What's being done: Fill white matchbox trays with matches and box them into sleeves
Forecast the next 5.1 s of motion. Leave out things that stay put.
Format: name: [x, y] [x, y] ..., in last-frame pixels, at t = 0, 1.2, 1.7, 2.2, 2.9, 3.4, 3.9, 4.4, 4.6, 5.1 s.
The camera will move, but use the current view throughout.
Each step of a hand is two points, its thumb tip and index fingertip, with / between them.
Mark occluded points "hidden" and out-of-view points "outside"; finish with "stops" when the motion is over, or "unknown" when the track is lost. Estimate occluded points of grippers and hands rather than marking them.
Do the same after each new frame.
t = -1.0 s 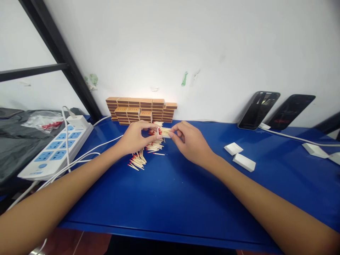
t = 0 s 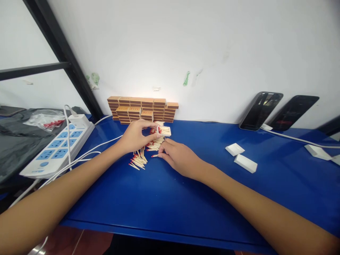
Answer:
white matchbox tray filled with matches: [164, 130] [164, 130] [164, 130] [164, 130] [165, 133] [167, 134] [176, 149] [177, 153] stops
few red-tipped matches: hidden [157, 146] [158, 145] [154, 150] [167, 133] [168, 134] hidden hidden hidden hidden
left hand: [162, 135]/[160, 130] [162, 134]/[160, 126] [163, 135]/[161, 128] [161, 134]/[160, 128] [163, 137]/[162, 130] [164, 138]/[163, 130] [174, 156]/[175, 146] [174, 159]/[180, 154] [174, 158]/[179, 152] [172, 158]/[179, 151]
right hand: [162, 154]/[161, 156] [164, 149]/[164, 149] [165, 146]/[165, 149] [160, 149]/[161, 151] [176, 132]/[175, 135] [174, 136]/[173, 138] [187, 143]/[187, 145] [186, 154]/[180, 154] [184, 155]/[179, 156] [185, 152]/[178, 152]

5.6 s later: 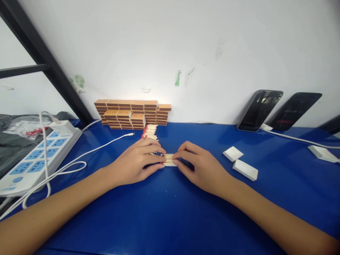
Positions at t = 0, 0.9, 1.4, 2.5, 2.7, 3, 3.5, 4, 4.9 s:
white matchbox tray filled with matches: [170, 160] [170, 162] [169, 161] [168, 161] [168, 161] [166, 159] [160, 142] [163, 144] [165, 145]
orange matchbox sleeve: [165, 107] [165, 107] [165, 107] [165, 107] [165, 107] [164, 107] [182, 132] [177, 139] [178, 139]
left hand: [162, 166]/[169, 163] [164, 168]/[170, 164] [164, 166]/[169, 163] [165, 172]/[170, 152] [166, 172]/[165, 154] [164, 168]/[161, 158] [159, 149]/[154, 141] [160, 152]/[158, 141] [160, 153]/[160, 141]
right hand: [178, 161]/[173, 161] [180, 163]/[166, 165] [179, 161]/[171, 161] [177, 154]/[173, 152] [177, 121]/[178, 127] [167, 103]/[175, 109] [184, 126]/[187, 134] [181, 134]/[182, 142] [180, 135]/[177, 139]

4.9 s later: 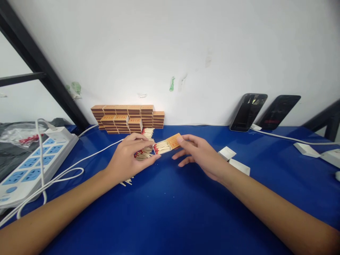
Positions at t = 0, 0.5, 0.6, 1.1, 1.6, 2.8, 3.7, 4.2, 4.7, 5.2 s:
white matchbox tray filled with matches: [162, 147] [158, 140] [157, 140] [161, 147] [164, 150] hidden hidden hidden hidden hidden
orange matchbox sleeve: [175, 142] [181, 143] [175, 148] [176, 144] [174, 147] [160, 139] [133, 119] stops
white matchbox tray: [227, 153] [227, 153] [227, 153] [227, 153] [227, 153] [227, 153] [213, 149] [209, 148] [176, 165] [178, 164]
left hand: [158, 155]/[157, 144] [154, 149]/[151, 140] [154, 148]/[150, 139] [157, 156]/[157, 144] [160, 160]/[159, 149] [145, 138]/[145, 130] [132, 129]/[133, 127] [145, 144]/[148, 139] [165, 182]/[167, 164] [164, 179]/[168, 170]
right hand: [176, 138]/[174, 141] [180, 147]/[174, 140] [176, 151]/[172, 143] [177, 140]/[175, 138] [174, 141]/[169, 136] [162, 146]/[165, 139] [174, 130]/[180, 132] [200, 145]/[208, 141] [169, 158]/[172, 158] [276, 143]/[290, 156]

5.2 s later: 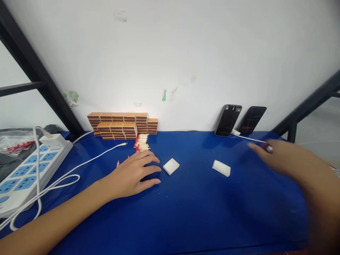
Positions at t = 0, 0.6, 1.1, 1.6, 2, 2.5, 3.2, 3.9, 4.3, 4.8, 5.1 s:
white matchbox tray: [171, 166] [171, 166] [171, 166] [171, 166] [171, 166] [172, 167] [152, 166] [139, 139] [141, 141] [149, 152] [149, 156]
white matchbox tray: [272, 152] [272, 152] [253, 146] [219, 145] stops
white matchbox tray: [290, 174] [278, 161] [262, 150] [231, 142] [216, 157] stops
white matchbox tray: [235, 132] [235, 132] [235, 132] [235, 132] [235, 132] [238, 136] [228, 157] stops
small bunch of red-tipped matches: hidden hidden hidden hidden hidden hidden hidden [117, 186] [120, 185] [156, 167] [160, 158]
left hand: [159, 181]/[162, 173] [157, 175]/[160, 170] [156, 175]/[159, 170] [155, 175]/[159, 171] [156, 175]/[159, 169] [164, 192]/[171, 168] [156, 175]/[150, 170] [137, 145]/[138, 132] [138, 147]/[140, 134] [145, 158]/[149, 141] [146, 162]/[152, 144]
right hand: [250, 146]/[261, 157] [271, 160]/[275, 162] [248, 150]/[252, 153] [229, 146]/[230, 141] [234, 132]/[236, 133] [240, 137]/[244, 140] [164, 147]/[166, 150] [125, 186]/[130, 180] [126, 184]/[130, 185] [159, 165]/[161, 167] [166, 158]/[166, 160]

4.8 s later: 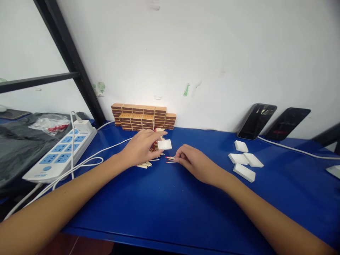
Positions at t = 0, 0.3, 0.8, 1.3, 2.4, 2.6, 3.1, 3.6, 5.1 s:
white matchbox tray: [165, 145] [165, 149] [171, 155] [172, 156] [166, 144] [166, 145] [165, 147] [170, 156] [162, 142]
small bunch of red-tipped matches: [172, 159] [176, 152] [173, 156] [174, 157] hidden hidden hidden hidden hidden
left hand: [161, 150]/[167, 134] [162, 153]/[169, 137] [168, 158]/[179, 143] [170, 160]/[181, 145] [163, 150]/[169, 133] [163, 150]/[169, 134] [162, 152]/[169, 136] [167, 159]/[178, 143] [161, 146]/[165, 130]
right hand: [175, 158]/[177, 161] [182, 152]/[182, 154] [179, 157]/[180, 159] [179, 158]/[179, 160] [179, 162]/[179, 164] [179, 160]/[181, 162] [182, 157]/[184, 161] [180, 157]/[179, 159] [189, 155]/[191, 155]

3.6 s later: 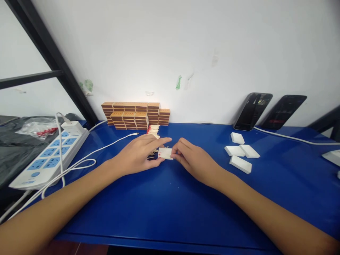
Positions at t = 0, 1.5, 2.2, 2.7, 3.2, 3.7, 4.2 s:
white matchbox tray: [165, 153] [156, 139] [153, 135] [153, 136] [153, 138] [154, 140] [159, 144]
few red-tipped matches: hidden hidden [133, 167] [134, 171] [134, 179] [148, 158] [160, 143]
left hand: [161, 156]/[172, 139] [155, 144]/[158, 126] [151, 140]/[154, 123] [151, 141]/[155, 124] [152, 143]/[157, 126] [153, 147]/[158, 128] [159, 150]/[163, 131]
right hand: [175, 153]/[174, 156] [185, 150]/[187, 150] [142, 167]/[143, 172] [143, 167]/[144, 170] [138, 177]/[140, 178] [154, 155]/[154, 157] [164, 143]/[164, 144]

